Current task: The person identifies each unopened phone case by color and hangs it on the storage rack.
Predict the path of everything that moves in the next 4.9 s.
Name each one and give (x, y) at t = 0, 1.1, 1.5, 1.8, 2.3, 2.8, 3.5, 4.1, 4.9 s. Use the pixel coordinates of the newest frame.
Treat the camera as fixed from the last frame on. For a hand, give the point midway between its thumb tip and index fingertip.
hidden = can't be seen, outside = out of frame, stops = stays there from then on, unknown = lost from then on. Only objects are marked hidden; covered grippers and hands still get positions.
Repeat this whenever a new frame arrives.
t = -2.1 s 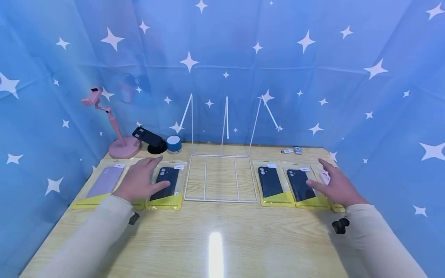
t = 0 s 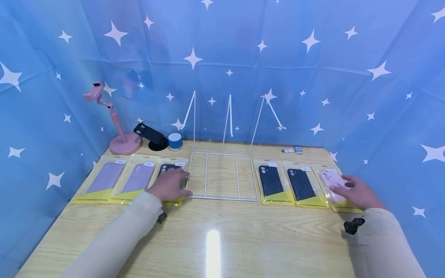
pink phone case in yellow packet: (336, 186) (336, 186) (338, 186) (338, 186) (337, 176) (317, 157) (302, 142) (300, 149) (297, 158)
right hand: (343, 182) (347, 188) (349, 187) (351, 185) (351, 173) (333, 155) (313, 148) (311, 155) (311, 166)

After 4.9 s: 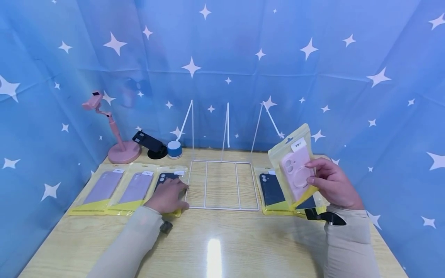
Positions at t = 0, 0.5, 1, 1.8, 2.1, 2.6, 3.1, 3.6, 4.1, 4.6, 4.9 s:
pink phone case in yellow packet: (297, 167) (290, 165) (284, 163) (278, 155) (277, 152) (274, 150) (271, 146) (266, 140) (265, 136) (265, 133) (266, 132)
right hand: (312, 174) (306, 170) (300, 169) (294, 165) (291, 165) (288, 165) (283, 160) (278, 153) (277, 149) (276, 145) (277, 145)

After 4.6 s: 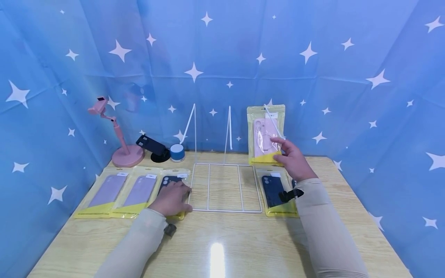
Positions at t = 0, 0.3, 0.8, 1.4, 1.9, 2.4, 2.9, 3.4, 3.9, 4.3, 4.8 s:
pink phone case in yellow packet: (266, 135) (267, 134) (260, 128) stops
black phone case in yellow packet: (301, 193) (301, 193) (301, 193) (301, 193) (301, 193) (301, 193) (303, 194) (305, 191) (303, 183) (292, 179) (269, 179)
right hand: (278, 147) (278, 147) (286, 148) (307, 172) (315, 192) (314, 194) (312, 192) (316, 190) (315, 182) (307, 179) (290, 178)

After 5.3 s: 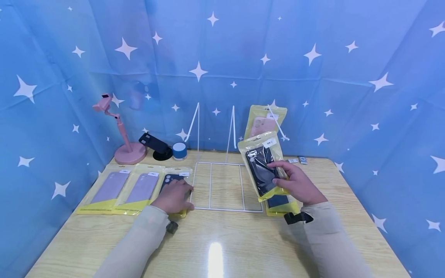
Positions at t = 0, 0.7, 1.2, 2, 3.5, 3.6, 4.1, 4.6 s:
black phone case in yellow packet: (264, 167) (254, 165) (253, 170) (249, 174) (237, 166) (236, 166) (236, 161) (235, 153)
right hand: (275, 174) (268, 173) (269, 181) (264, 183) (247, 176) (247, 175) (246, 170) (244, 160)

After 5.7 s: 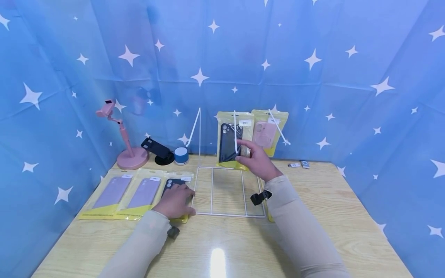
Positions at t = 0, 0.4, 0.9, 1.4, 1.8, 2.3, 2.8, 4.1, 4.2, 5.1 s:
black phone case in yellow packet: (278, 198) (278, 198) (278, 198) (278, 198) (278, 198) (278, 198) (280, 196) (271, 184) (267, 182) (252, 188)
right hand: (241, 149) (242, 149) (256, 165) (281, 181) (289, 191) (288, 195) (285, 195) (278, 186) (275, 186) (265, 199)

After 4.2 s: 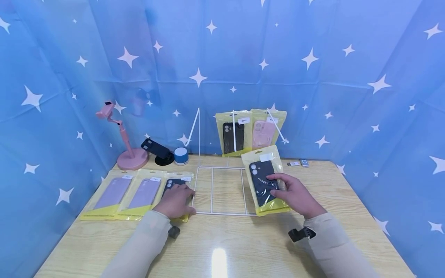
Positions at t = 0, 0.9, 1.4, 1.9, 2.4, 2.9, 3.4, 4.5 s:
black phone case in yellow packet: (266, 181) (250, 186) (243, 183) (239, 178) (237, 172) (234, 161) (233, 152) (233, 141)
right hand: (275, 185) (264, 197) (257, 194) (252, 189) (247, 183) (243, 169) (240, 159) (240, 150)

